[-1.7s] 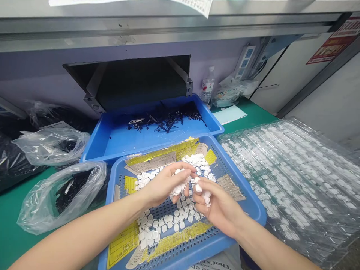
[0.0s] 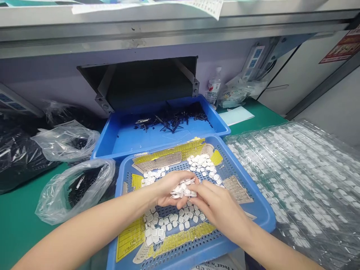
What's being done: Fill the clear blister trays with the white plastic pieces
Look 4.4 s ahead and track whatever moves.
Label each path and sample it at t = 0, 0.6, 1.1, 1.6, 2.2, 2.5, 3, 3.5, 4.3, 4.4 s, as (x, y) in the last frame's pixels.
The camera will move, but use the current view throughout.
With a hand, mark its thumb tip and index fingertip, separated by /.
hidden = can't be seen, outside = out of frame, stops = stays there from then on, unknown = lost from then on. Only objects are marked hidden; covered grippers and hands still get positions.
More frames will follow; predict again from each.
handful of white plastic pieces: (183, 189) (184, 190) (184, 195) (183, 199) (183, 204) (183, 201) hidden hidden (200, 184) (201, 181)
handful of white plastic pieces: (216, 194) (227, 186) (216, 197) (224, 192) (204, 208) (209, 204) (280, 172) (292, 136) hidden hidden
left hand: (196, 175)/(200, 186) (195, 166)/(206, 191) (196, 168)/(211, 211) (197, 167)/(215, 207) (201, 171)/(198, 214) (201, 170)/(213, 204) (208, 197)/(198, 208) unknown
right hand: (193, 200)/(185, 191) (218, 182)/(219, 180) (200, 193)/(195, 191) (215, 181)/(210, 181) (194, 207)/(190, 201) (198, 202)/(200, 209) (276, 171)/(279, 180) (286, 136)/(286, 136) (210, 173)/(203, 178) (209, 172)/(202, 175)

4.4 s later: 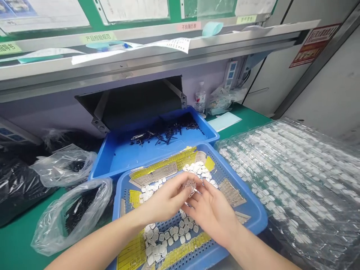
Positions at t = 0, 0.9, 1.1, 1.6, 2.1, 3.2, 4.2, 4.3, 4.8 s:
handful of white plastic pieces: (190, 187) (184, 181) (182, 181) (186, 184) (179, 179) hidden hidden hidden hidden
handful of white plastic pieces: hidden (195, 199) (194, 197) (193, 201) (194, 198) (202, 199) (208, 201) stops
left hand: (192, 188)/(203, 184) (184, 170)/(187, 170) (184, 170)/(188, 170) (186, 172)/(189, 175) (179, 166)/(183, 168) (188, 175)/(199, 178) (190, 191)/(196, 185) (190, 192)/(197, 187) (196, 184)/(197, 196)
right hand: (200, 178)/(193, 182) (196, 186)/(191, 187) (195, 185)/(188, 182) (196, 184)/(189, 183) (198, 184)/(192, 186) (205, 180)/(201, 184) (205, 184)/(201, 177) (200, 187)/(197, 180) (200, 187)/(197, 191)

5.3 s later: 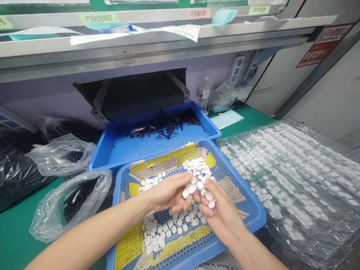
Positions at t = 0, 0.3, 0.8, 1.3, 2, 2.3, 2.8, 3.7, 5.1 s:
handful of white plastic pieces: (209, 197) (215, 190) (210, 198) (222, 196) (303, 161) hidden hidden hidden hidden
handful of white plastic pieces: hidden hidden hidden hidden hidden hidden hidden (180, 180) (189, 204)
handful of white plastic pieces: hidden hidden hidden hidden hidden hidden hidden (209, 193) (216, 191)
left hand: (192, 174)/(199, 190) (191, 177)/(202, 180) (196, 167)/(207, 168) (190, 162)/(195, 165) (212, 215)/(220, 196) (219, 208)/(229, 199) unknown
right hand: (205, 179)/(203, 185) (214, 177)/(214, 182) (208, 182)/(204, 178) (222, 179)/(214, 176) (298, 157)/(295, 157) (321, 177)/(313, 173) (227, 190)/(221, 180) (210, 182)/(201, 175) (216, 178)/(214, 175)

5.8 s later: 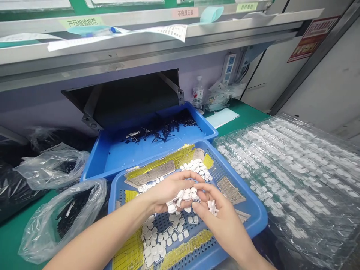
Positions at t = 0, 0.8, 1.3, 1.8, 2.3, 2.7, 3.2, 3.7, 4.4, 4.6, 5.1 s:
handful of white plastic pieces: (182, 200) (186, 199) (183, 193) (186, 216) (183, 191) (188, 193) (193, 197) hidden hidden hidden hidden
handful of white plastic pieces: (212, 207) (220, 206) (229, 200) (209, 203) (208, 201) (203, 213) (207, 214) (210, 202) (312, 158) (339, 153) (268, 142)
left hand: (199, 182)/(203, 183) (199, 174)/(206, 191) (192, 184)/(202, 183) (202, 205)/(222, 202) (191, 186)/(206, 180) (194, 184)/(202, 180) (197, 186)/(204, 184) (198, 183)/(204, 184) (190, 193)/(185, 195) (193, 208)/(188, 212) (214, 220)/(219, 200)
right hand: (195, 203)/(193, 189) (204, 198)/(200, 198) (225, 193)/(220, 195) (208, 181)/(203, 185) (204, 182)/(199, 180) (192, 205)/(185, 197) (196, 201)/(187, 198) (198, 193)/(193, 194) (288, 157)/(283, 159) (317, 149)/(317, 153) (264, 142)/(263, 140)

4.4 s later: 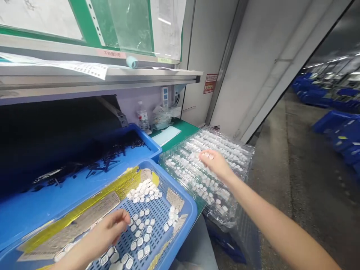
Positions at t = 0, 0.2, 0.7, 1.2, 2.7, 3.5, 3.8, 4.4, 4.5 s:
handful of white plastic pieces: (209, 157) (223, 150) (195, 150) hidden hidden hidden hidden hidden hidden
handful of white plastic pieces: hidden hidden hidden hidden (116, 218) (119, 223) (126, 212) (130, 219) (130, 219)
handful of white plastic pieces: hidden hidden hidden hidden (145, 212) (155, 216) (142, 233) (145, 229) (144, 229)
left hand: (131, 223)/(126, 228) (138, 239)/(133, 248) (164, 239)/(167, 215) (159, 201)/(158, 188) (131, 191)/(136, 204) (137, 196)/(140, 207) (137, 193)/(139, 202) (140, 194)/(142, 204) (139, 194)/(142, 204)
right hand: (198, 160)/(198, 161) (215, 149)/(217, 152) (192, 151)/(192, 149) (196, 166)/(192, 165) (147, 200)/(137, 198) (146, 199)/(150, 206) (132, 212)/(133, 226) (134, 211)/(138, 226) (134, 211)/(138, 226)

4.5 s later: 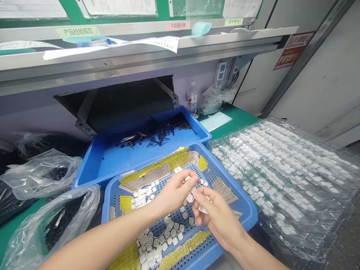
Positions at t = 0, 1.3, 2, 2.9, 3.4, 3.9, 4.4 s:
handful of white plastic pieces: (189, 194) (181, 190) (179, 189) (180, 205) (177, 189) (184, 194) (189, 194)
handful of white plastic pieces: (204, 209) (204, 206) (207, 205) (203, 202) (218, 200) (208, 206) (209, 206)
left hand: (199, 175)/(198, 184) (187, 161)/(196, 178) (189, 166)/(199, 179) (186, 204)/(202, 182) (192, 174)/(199, 179) (193, 171)/(201, 178) (195, 169)/(204, 182)
right hand: (194, 189)/(196, 202) (201, 200)/(201, 200) (203, 185)/(203, 193) (190, 195)/(185, 194) (213, 182)/(216, 191) (194, 188)/(188, 190) (199, 185)/(195, 194)

